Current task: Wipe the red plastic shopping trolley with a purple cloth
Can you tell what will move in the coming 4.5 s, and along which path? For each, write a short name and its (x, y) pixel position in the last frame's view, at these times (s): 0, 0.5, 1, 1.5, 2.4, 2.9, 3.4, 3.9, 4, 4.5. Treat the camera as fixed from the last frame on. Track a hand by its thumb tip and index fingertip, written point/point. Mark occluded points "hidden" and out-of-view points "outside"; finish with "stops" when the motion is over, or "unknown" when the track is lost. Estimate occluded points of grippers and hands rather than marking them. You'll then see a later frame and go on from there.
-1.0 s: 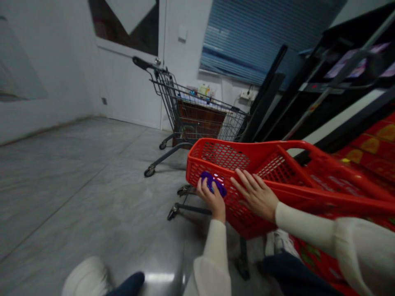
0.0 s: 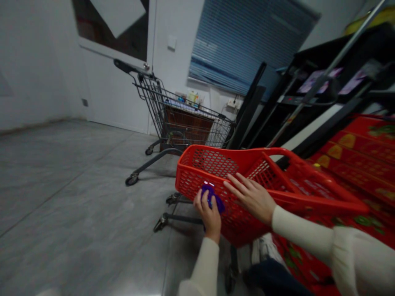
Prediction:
purple cloth: (212, 198) (208, 193) (213, 196) (233, 203) (258, 213) (261, 201) (261, 221) (265, 219) (266, 210) (262, 219)
red plastic shopping trolley: (248, 187) (248, 186) (248, 186) (247, 190) (257, 185) (260, 184) (260, 186) (260, 186) (262, 186) (265, 191)
left hand: (211, 196)/(207, 189) (209, 196)/(204, 189) (218, 201)/(213, 193) (235, 205)/(226, 196) (258, 211)/(256, 201) (263, 210)/(265, 200) (267, 222)/(273, 215) (271, 222)/(280, 216) (273, 221)/(281, 214) (268, 227)/(278, 223)
right hand: (236, 195)/(225, 179) (239, 194)/(228, 178) (237, 195)/(227, 178) (256, 197)/(251, 178) (287, 191)/(281, 180) (287, 190)/(277, 182) (297, 195)/(292, 183) (299, 195)/(294, 186) (300, 196)/(294, 186) (306, 202)/(300, 192)

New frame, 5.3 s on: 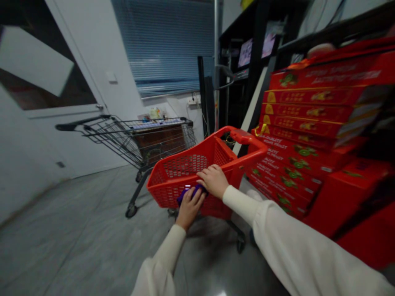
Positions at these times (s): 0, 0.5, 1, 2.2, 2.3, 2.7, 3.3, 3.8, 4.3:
purple cloth: (191, 193) (184, 191) (179, 195) (168, 203) (167, 204) (168, 200) (179, 204) (173, 205) (167, 209)
left hand: (199, 201)/(206, 194) (189, 199)/(197, 195) (188, 200)/(193, 194) (177, 205)/(183, 201) (177, 206)/(182, 202) (177, 207)/(183, 202) (192, 208)/(196, 204) (182, 214)/(188, 209) (177, 214)/(183, 212)
right hand: (199, 178)/(198, 173) (199, 179)/(198, 174) (197, 177)/(200, 174) (185, 181)/(185, 179) (184, 181)/(186, 180) (186, 182)/(190, 182) (184, 183)/(189, 184) (190, 183)/(195, 183) (173, 187)/(177, 195)

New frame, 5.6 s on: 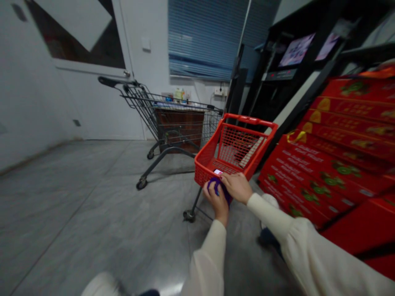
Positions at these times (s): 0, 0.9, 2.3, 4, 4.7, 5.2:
purple cloth: (218, 188) (215, 186) (223, 188) (229, 189) (217, 187) (204, 180)
red plastic shopping trolley: (233, 159) (229, 158) (228, 159) (207, 164) (192, 165) (187, 163)
left hand: (217, 184)/(214, 180) (218, 186)/(215, 182) (222, 187)/(221, 182) (229, 187)/(230, 182) (220, 185)/(223, 181) (206, 182)/(206, 177)
right hand: (221, 176)/(221, 179) (224, 176)/(222, 180) (249, 181)/(242, 184) (244, 175)/(236, 177) (225, 166)/(218, 166) (223, 168)/(223, 173)

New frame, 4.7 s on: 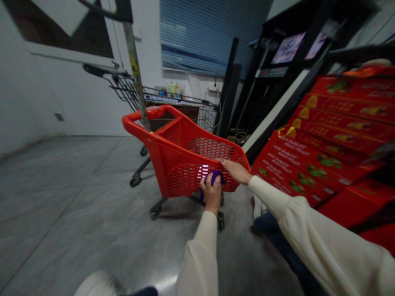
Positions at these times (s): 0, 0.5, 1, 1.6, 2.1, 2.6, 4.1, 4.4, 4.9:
purple cloth: (213, 180) (200, 173) (198, 168) (189, 166) (180, 176) (186, 168) (156, 199) (171, 183) (182, 184)
red plastic shopping trolley: (188, 159) (183, 157) (189, 155) (190, 155) (193, 154) (192, 156) (219, 177) (223, 180) (222, 176)
left hand: (216, 178)/(219, 174) (202, 175)/(202, 171) (199, 169)/(199, 164) (188, 166)/(187, 161) (179, 174)/(174, 172) (186, 165)/(183, 161) (200, 167)/(193, 167) stops
right hand: (221, 159)/(214, 160) (219, 161)/(218, 166) (205, 156)/(201, 157) (203, 156)/(201, 156) (201, 156)/(199, 157) (200, 160)/(198, 157) (214, 186)/(208, 171) (220, 190)/(214, 174) (231, 189)/(223, 176)

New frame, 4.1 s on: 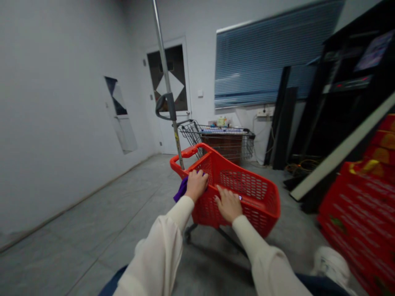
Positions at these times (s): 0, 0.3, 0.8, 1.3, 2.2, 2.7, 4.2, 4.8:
purple cloth: (183, 188) (191, 183) (197, 186) (202, 191) (186, 185) (209, 196) (190, 189) (210, 199)
left hand: (208, 180)/(206, 180) (206, 179)/(204, 177) (209, 179)/(206, 178) (217, 184)/(214, 183) (205, 177)/(202, 176) (215, 186)/(212, 184) (210, 182)/(207, 181) (226, 191)/(222, 191)
right hand: (216, 195)/(218, 185) (218, 198)/(220, 188) (227, 200)/(227, 192) (229, 204)/(226, 192) (232, 205)/(233, 198) (226, 205)/(226, 194) (223, 205)/(225, 194) (247, 210)/(245, 208)

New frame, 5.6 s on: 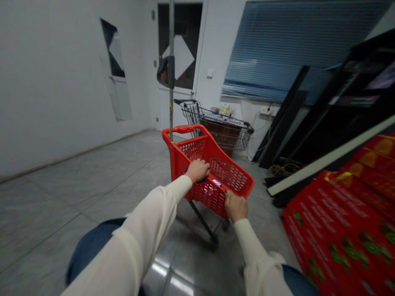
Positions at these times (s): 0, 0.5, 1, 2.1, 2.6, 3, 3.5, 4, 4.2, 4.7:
purple cloth: (197, 175) (207, 185) (208, 185) (197, 180) (197, 181) (198, 192) (204, 196) (204, 195) (199, 183) (196, 184)
left hand: (210, 171)/(207, 169) (215, 174)/(212, 173) (217, 176)/(213, 175) (206, 171)/(204, 170) (206, 174)/(204, 173) (209, 186)/(207, 183) (216, 191)/(213, 188) (218, 192)/(215, 189) (210, 178)/(207, 176) (207, 178)/(204, 176)
right hand: (228, 193)/(227, 196) (227, 192)/(227, 194) (228, 193)/(228, 196) (223, 197)/(220, 198) (220, 199)/(218, 200) (216, 204)/(214, 206) (223, 198)/(222, 198) (224, 199)/(224, 200) (219, 199)/(220, 202) (211, 200)/(214, 202)

